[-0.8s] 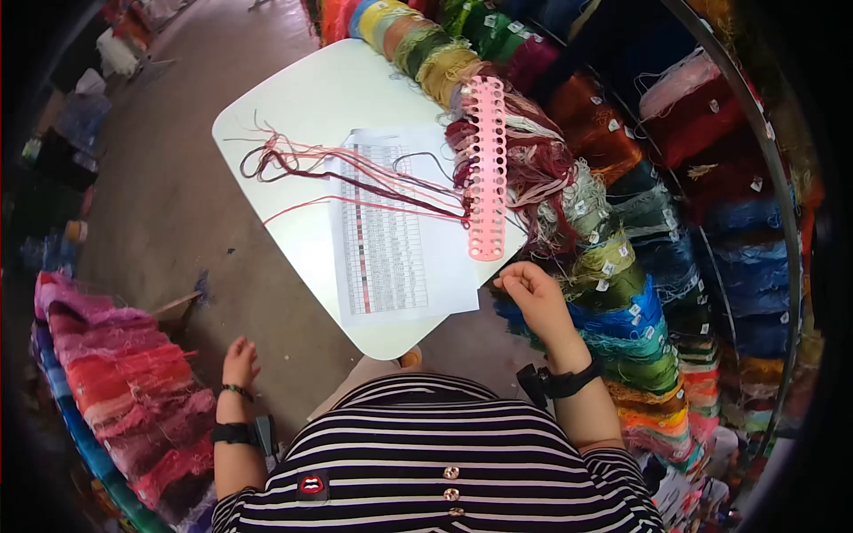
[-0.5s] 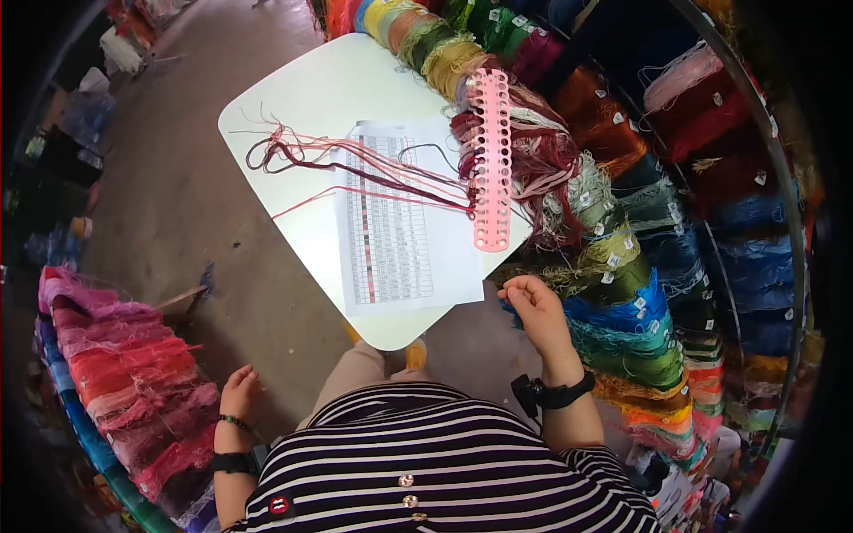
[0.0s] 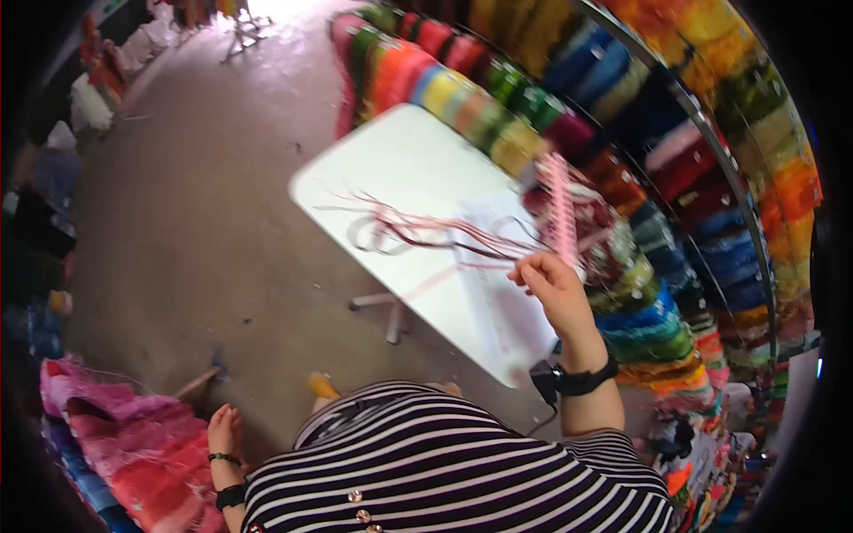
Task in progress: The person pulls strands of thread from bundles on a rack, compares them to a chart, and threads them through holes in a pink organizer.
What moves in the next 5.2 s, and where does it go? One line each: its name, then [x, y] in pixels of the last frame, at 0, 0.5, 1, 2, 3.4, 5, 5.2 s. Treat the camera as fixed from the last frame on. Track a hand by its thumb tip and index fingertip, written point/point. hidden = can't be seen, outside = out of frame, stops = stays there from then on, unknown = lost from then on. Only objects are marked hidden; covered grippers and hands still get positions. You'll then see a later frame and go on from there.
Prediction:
left hand: [227, 409]/[228, 404] [153, 239]/[158, 236] [151, 140]/[155, 142] outside [449, 5]/[450, 5] [338, 18]/[337, 20] [334, 36]/[335, 38]
right hand: [524, 270]/[517, 268] [279, 76]/[288, 76] [346, 3]/[364, 2] [350, 3]/[371, 6] [369, 10]/[376, 22] outside [276, 19]/[282, 24]

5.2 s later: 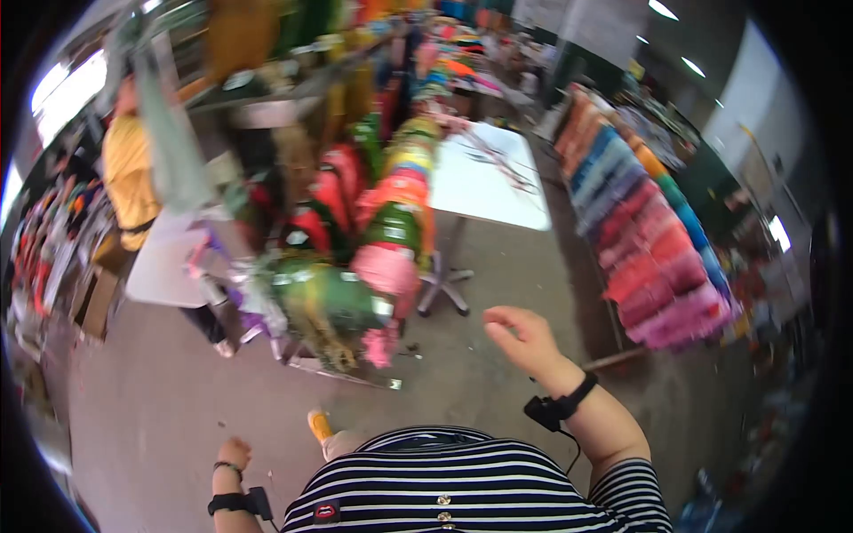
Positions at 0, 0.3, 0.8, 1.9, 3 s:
red thread strand: hidden [518, 369] [607, 244] [556, 120] [471, 123]
left hand: [246, 451]/[243, 452] [518, 355]/[514, 354] [598, 215]/[596, 215] [517, 130]/[514, 132] [473, 123]/[467, 126]
right hand: [489, 332]/[487, 315] [554, 351]/[549, 315] [600, 218]/[592, 220] [543, 89]/[541, 91] [470, 119]/[470, 121]

